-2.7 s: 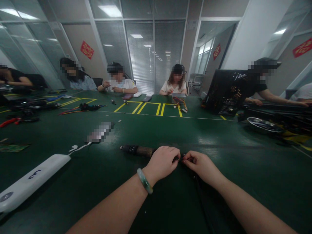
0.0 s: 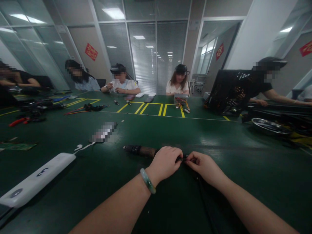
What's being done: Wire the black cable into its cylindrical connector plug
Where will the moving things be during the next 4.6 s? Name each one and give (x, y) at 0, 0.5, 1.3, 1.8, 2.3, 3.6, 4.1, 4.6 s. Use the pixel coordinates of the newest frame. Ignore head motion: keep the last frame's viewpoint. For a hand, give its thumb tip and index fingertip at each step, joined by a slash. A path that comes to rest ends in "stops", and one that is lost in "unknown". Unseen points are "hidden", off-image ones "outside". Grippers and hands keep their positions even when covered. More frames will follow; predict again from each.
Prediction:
black cable: (202, 195) (202, 195) (199, 187) (198, 182) (199, 184) (202, 196) stops

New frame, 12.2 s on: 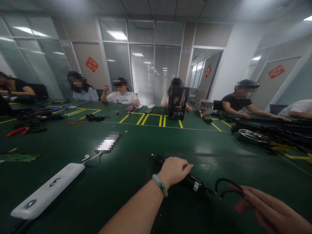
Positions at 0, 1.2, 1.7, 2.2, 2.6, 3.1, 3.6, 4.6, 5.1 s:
black cylindrical connector body: (177, 173) (168, 162) (167, 162) (165, 162) stops
black cable: (229, 184) (208, 191) (209, 194) (202, 191) stops
left hand: (193, 165)/(187, 170) (185, 164)/(187, 160) (183, 166)/(185, 162) (184, 165)/(185, 160) (185, 165)/(185, 163) (185, 165)/(185, 162) (186, 166)/(186, 163) (186, 165)/(185, 163) (186, 166)/(188, 165)
right hand: (239, 186)/(229, 186) (199, 170)/(199, 167) (191, 172)/(193, 175) (190, 162)/(190, 166) (193, 166)/(194, 168) (190, 164)/(191, 166) (190, 167)/(189, 169) stops

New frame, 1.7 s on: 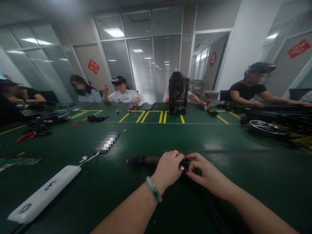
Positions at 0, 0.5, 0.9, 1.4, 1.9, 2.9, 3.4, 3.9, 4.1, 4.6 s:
black cable: (209, 201) (202, 196) (207, 196) (206, 197) (207, 197) (206, 195) stops
right hand: (190, 174)/(192, 177) (189, 161)/(190, 165) (193, 165)/(194, 167) (190, 164)/(190, 166) (189, 167)/(189, 169) (191, 166)/(189, 168) (191, 166)/(189, 168) stops

